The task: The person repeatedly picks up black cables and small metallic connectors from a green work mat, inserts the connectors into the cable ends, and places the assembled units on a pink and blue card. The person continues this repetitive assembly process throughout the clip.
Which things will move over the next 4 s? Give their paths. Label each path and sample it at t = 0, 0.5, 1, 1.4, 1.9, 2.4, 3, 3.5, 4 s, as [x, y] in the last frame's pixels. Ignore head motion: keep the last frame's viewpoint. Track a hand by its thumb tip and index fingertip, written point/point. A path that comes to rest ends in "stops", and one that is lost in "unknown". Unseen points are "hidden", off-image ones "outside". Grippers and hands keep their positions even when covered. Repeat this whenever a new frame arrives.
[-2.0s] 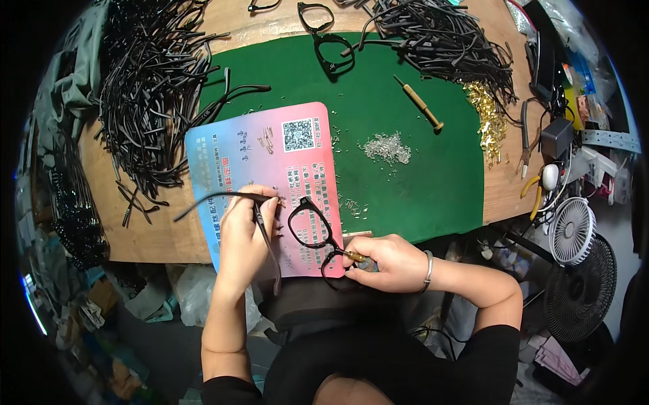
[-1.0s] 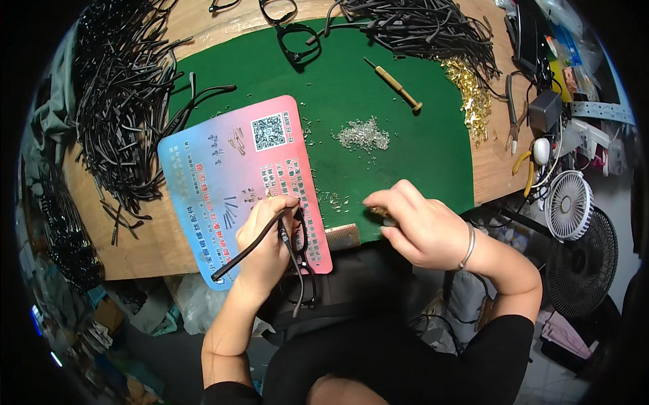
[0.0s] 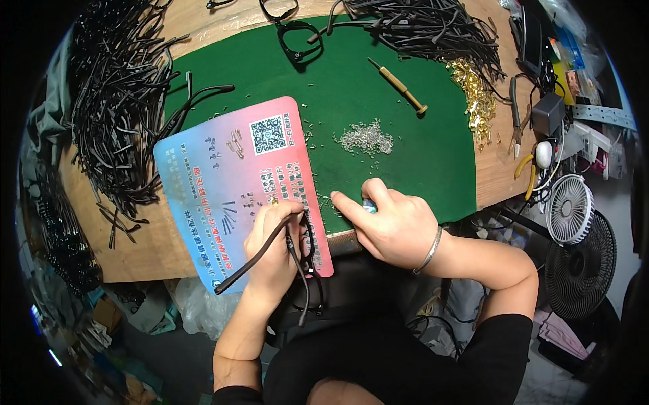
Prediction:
black eyeglass front frame: [309, 261] [302, 277] [307, 271] [309, 271] [305, 253] [290, 210] [292, 208] [283, 195] [284, 196]
brass screwdriver with blue cap: [368, 206] [356, 210] [350, 209] [347, 205] [371, 206] [377, 202] [369, 205] [368, 205] [355, 242]
black eyeglass temple arm: [258, 255] [241, 184] [246, 219] [244, 209] [232, 219] [225, 165] [236, 177] [209, 153] [198, 151]
black eyeglass temple arm: [300, 273] [280, 273] [295, 277] [298, 280] [289, 263] [201, 238] [308, 325] [297, 308] [283, 312]
left hand: [293, 213]/[296, 205] [297, 208]/[299, 205] [299, 208]/[300, 204] [297, 206]/[299, 202] [288, 198]/[287, 191] [253, 204]/[258, 195] [318, 279]/[321, 272] [311, 256]/[309, 253] [305, 253]/[306, 251]
right hand: [360, 225]/[338, 196] [346, 234]/[319, 216] [347, 230]/[321, 209] [342, 226]/[329, 205] [357, 229]/[345, 202] [367, 222]/[349, 196] [364, 219]/[342, 196] [364, 222]/[335, 204] [357, 254]/[322, 247]

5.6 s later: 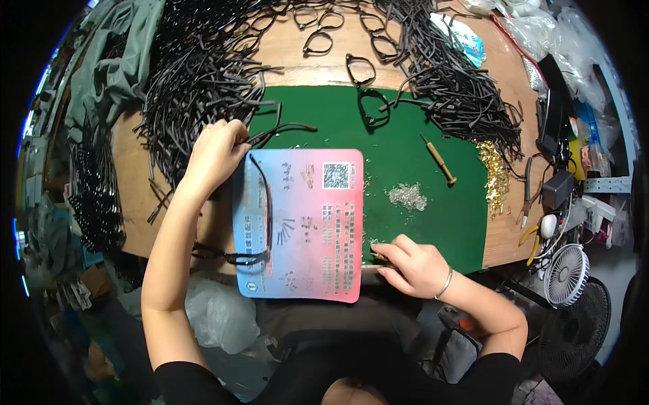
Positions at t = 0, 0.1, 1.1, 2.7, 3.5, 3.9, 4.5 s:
brass screwdriver with blue cap: [381, 257] [384, 259] [479, 157] [412, 259] [427, 247] [432, 244] hidden
black eyeglass temple arm: hidden hidden [327, 266] [380, 280] [356, 262] [361, 259] [353, 256]
left hand: [248, 143]/[243, 135] [251, 147]/[245, 137] [324, 254]/[328, 232] [379, 281]/[388, 269] [349, 266]/[359, 248] [357, 261]/[364, 245] [349, 258]/[357, 245]
right hand: [386, 268]/[382, 247] [386, 273]/[382, 250] [481, 168]/[484, 163] [392, 266]/[397, 261] [419, 261]/[428, 237] [418, 254]/[417, 226] [420, 251]/[418, 226]

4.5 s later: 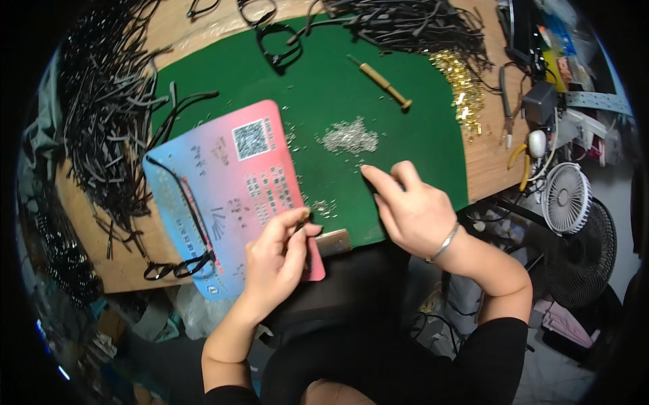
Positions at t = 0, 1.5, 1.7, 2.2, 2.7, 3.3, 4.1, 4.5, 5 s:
brass screwdriver with blue cap: hidden [322, 230] [327, 226] [365, 204] [369, 198] [413, 130] [435, 51] [386, 212] [363, 204]
black eyeglass temple arm: [301, 228] [302, 226] [306, 219] [331, 192] hidden hidden [295, 325] [297, 330] hidden
black eyeglass temple arm: hidden hidden hidden hidden [317, 6] [304, 13] [306, 243] [336, 248] [344, 250]
left hand: [297, 232]/[303, 213] [301, 225]/[302, 203] [303, 222]/[304, 202] [330, 199]/[334, 183] [327, 42]/[320, 30] [311, 21]/[308, 9] [314, 243]/[324, 219] [332, 254]/[347, 236] [342, 257]/[353, 243]
right hand: [382, 201]/[370, 171] [325, 237]/[313, 225] [328, 234]/[315, 218] [362, 221]/[357, 190] [363, 211]/[358, 190] [402, 144]/[400, 133] [425, 70]/[424, 57] [362, 237]/[365, 226] [352, 244]/[344, 226]

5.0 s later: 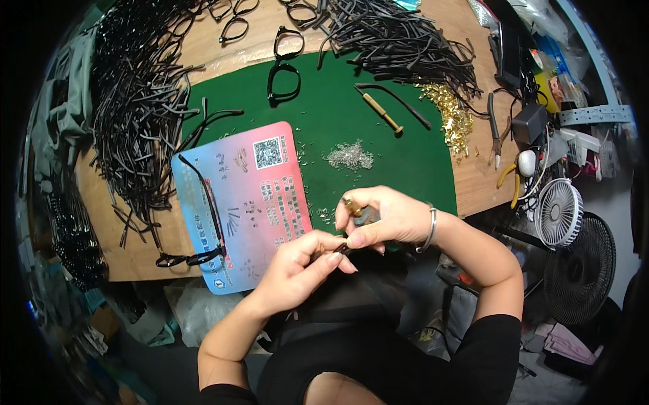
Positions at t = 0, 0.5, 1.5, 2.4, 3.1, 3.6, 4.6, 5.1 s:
black eyeglass front frame: [284, 63] [284, 63] [284, 63] [284, 63] [284, 63] [284, 63] [296, 100] [303, 264]
brass screwdriver with blue cap: [356, 210] [358, 195] [388, 193] [321, 231] [321, 228] [338, 187] [309, 94] [321, 280]
black eyeglass temple arm: hidden hidden hidden hidden hidden [281, 273] [291, 262] [278, 269]
black eyeglass temple arm: [340, 250] [306, 233] [300, 234] [302, 229] [302, 221] [278, 263] [261, 223] [223, 226]
left hand: [337, 255]/[347, 245] [302, 238]/[309, 217] [298, 240]/[306, 219] [300, 231]/[303, 206] [297, 229]/[301, 202] [278, 218]/[285, 201] [284, 214]/[281, 208] [280, 215]/[281, 211]
right hand: [345, 241]/[340, 229] [350, 223]/[354, 173] [378, 207]/[365, 178] [325, 232]/[315, 229] [325, 241]/[313, 221] [328, 201]/[335, 186] [317, 107]/[312, 103] [330, 277]/[325, 273]

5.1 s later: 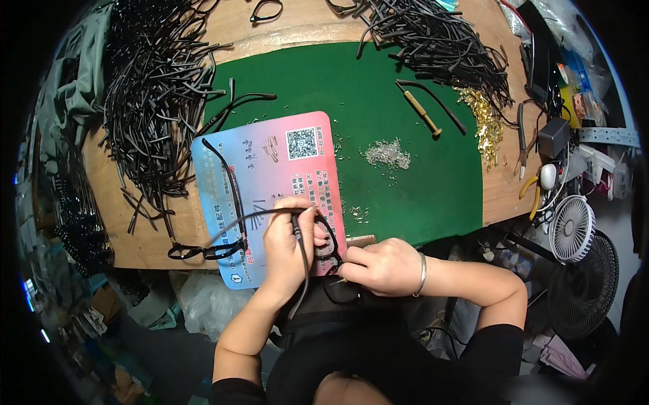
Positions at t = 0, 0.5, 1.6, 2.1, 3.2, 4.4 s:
black eyeglass front frame: [333, 261] [326, 260] [337, 268] [326, 273] [325, 276] [316, 223]
brass screwdriver with blue cap: [347, 277] [372, 236] [395, 217] hidden [369, 220] [383, 228]
black eyeglass temple arm: [304, 265] [321, 275] [317, 279] [300, 272] [309, 280] [304, 240]
black eyeglass temple arm: [246, 217] [285, 256] [287, 261] [285, 206] [274, 212] [280, 187]
left hand: [310, 208]/[310, 204] [310, 226]/[318, 209] [318, 220]/[323, 214] [317, 215]/[322, 211] [321, 216]/[325, 212] [299, 174]/[299, 165]
right hand: [356, 275]/[351, 270] [376, 243]/[361, 216] [387, 230]/[374, 206] [376, 240]/[355, 220] [362, 238]/[338, 222] [372, 241]/[363, 216]

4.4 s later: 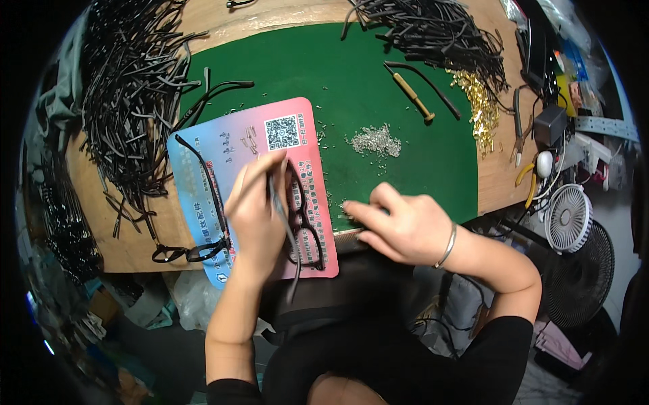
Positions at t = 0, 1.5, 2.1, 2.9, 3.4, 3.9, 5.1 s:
black eyeglass front frame: [301, 218] [281, 188] [288, 187] [283, 213] [246, 308] [199, 251] [199, 251]
brass screwdriver with blue cap: [372, 222] [361, 234] [348, 234] [354, 218] [358, 212] [367, 211] [450, 81]
black eyeglass temple arm: [289, 235] [290, 295] [290, 297] [336, 250] [249, 258] [217, 187] [217, 187]
black eyeglass temple arm: [262, 180] [193, 134] [199, 140] [236, 136] [198, 286] [157, 232] [157, 232]
left hand: [280, 166]/[280, 156] [308, 245]/[304, 241] [310, 245]/[307, 244] [344, 262]/[341, 248] [285, 296]/[276, 293] [146, 224]/[134, 218] [73, 229]/[71, 207]
right hand: [361, 235]/[351, 209] [361, 251]/[331, 240] [352, 249]/[329, 236] [361, 233]/[352, 204] [361, 226]/[349, 203] [370, 224]/[358, 204] [451, 90]/[454, 84]

